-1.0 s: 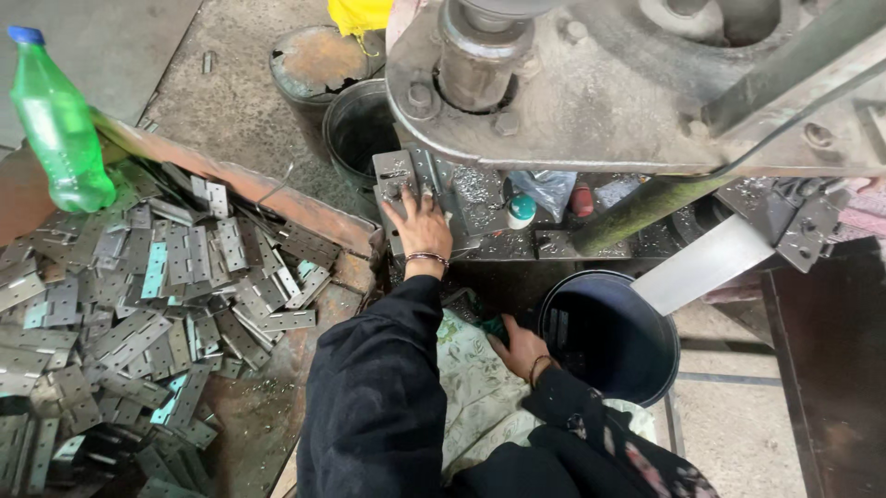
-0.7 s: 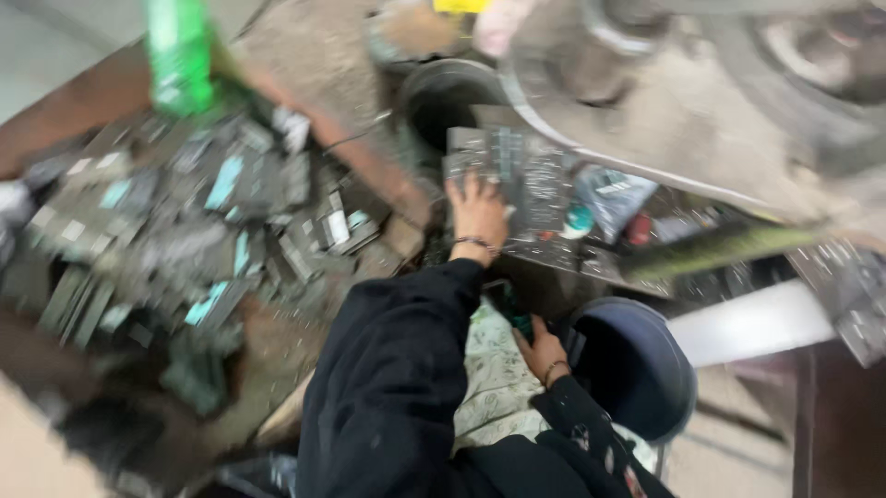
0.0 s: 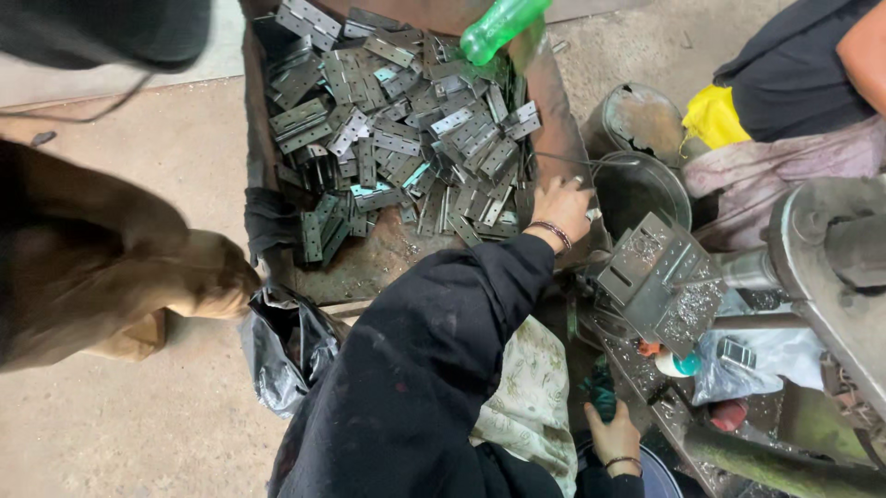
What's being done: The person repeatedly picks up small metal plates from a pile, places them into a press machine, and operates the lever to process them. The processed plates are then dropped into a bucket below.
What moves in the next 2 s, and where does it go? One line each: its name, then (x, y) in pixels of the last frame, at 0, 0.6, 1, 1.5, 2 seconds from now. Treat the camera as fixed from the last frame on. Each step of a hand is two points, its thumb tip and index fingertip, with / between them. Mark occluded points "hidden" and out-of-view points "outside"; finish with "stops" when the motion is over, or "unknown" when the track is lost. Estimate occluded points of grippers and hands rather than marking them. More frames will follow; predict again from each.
left hand: (590, 216)/(591, 195) (588, 228)/(597, 210) (591, 228)/(599, 215) (594, 227)/(603, 209) (596, 229)/(606, 207)

